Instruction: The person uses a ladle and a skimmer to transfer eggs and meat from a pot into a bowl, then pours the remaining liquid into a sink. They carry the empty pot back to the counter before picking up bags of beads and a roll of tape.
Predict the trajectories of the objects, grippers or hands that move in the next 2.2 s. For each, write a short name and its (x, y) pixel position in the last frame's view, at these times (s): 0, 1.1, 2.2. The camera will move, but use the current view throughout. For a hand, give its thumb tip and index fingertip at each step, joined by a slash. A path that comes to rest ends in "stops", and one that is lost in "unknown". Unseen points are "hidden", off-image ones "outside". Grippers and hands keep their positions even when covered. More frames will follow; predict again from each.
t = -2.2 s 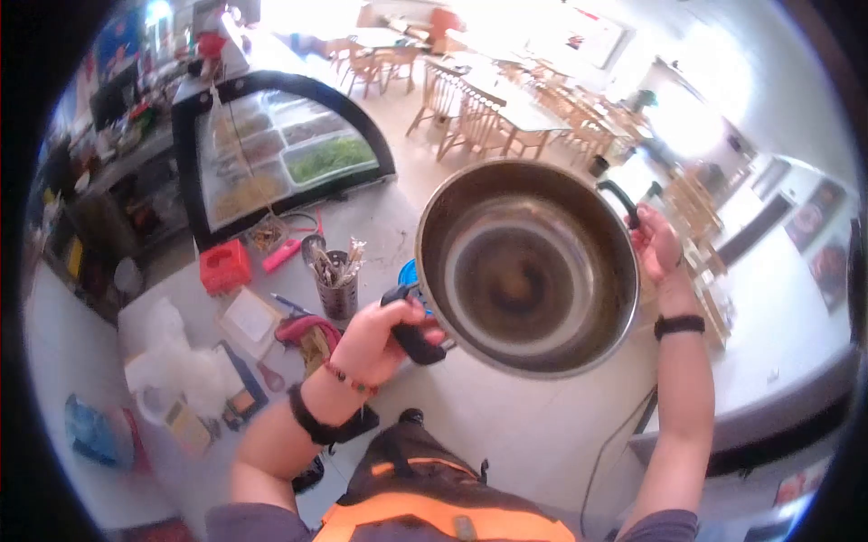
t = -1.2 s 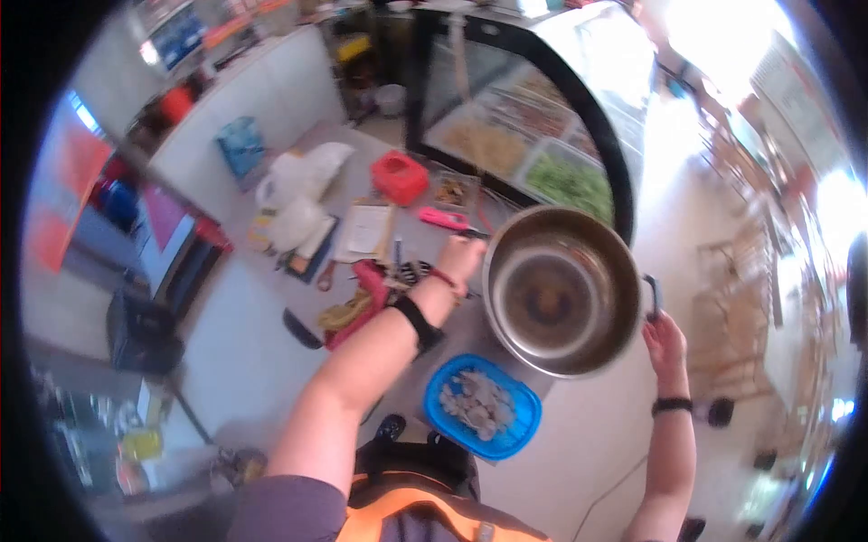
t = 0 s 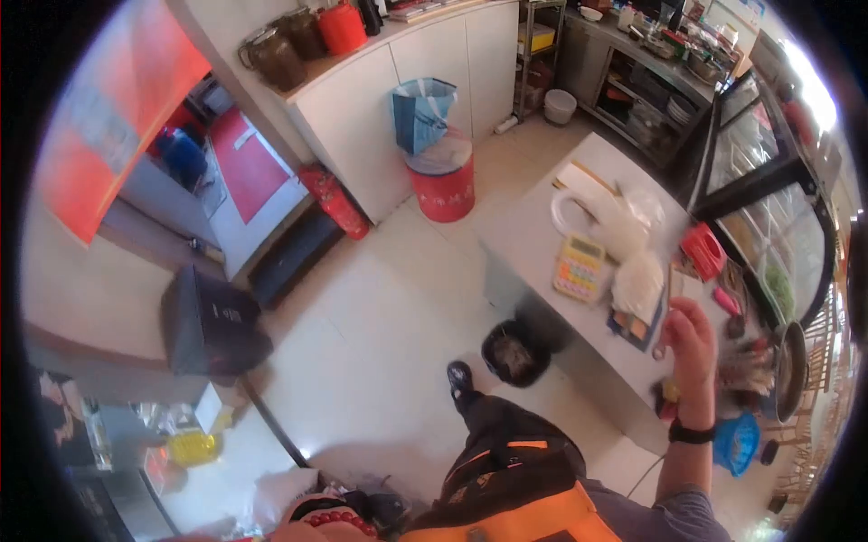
translucent bag of white beads: (637, 285) (667, 255) (652, 165)
crinkled clear bag of white beads: (629, 220) (630, 214) (588, 169)
right hand: (676, 313)/(672, 299) (677, 257)/(677, 260) (629, 143)/(653, 147)

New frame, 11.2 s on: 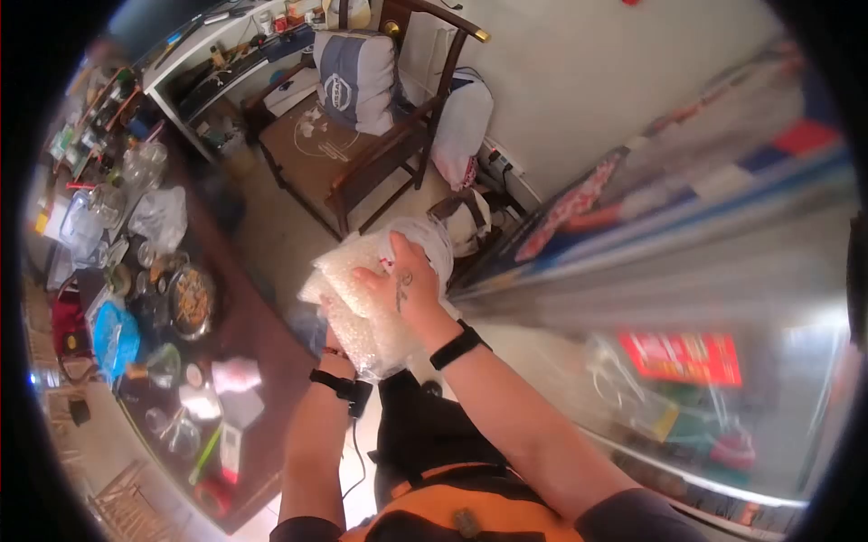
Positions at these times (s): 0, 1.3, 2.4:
translucent bag of white beads: (364, 287) (466, 217) (458, 230)
crinkled clear bag of white beads: (350, 325) (464, 233) (470, 241)
left hand: (317, 292)/(363, 270) (462, 224)/(453, 229) (436, 276)/(429, 267)
right hand: (363, 273)/(393, 240) (473, 222)/(484, 218) (481, 224)/(484, 218)

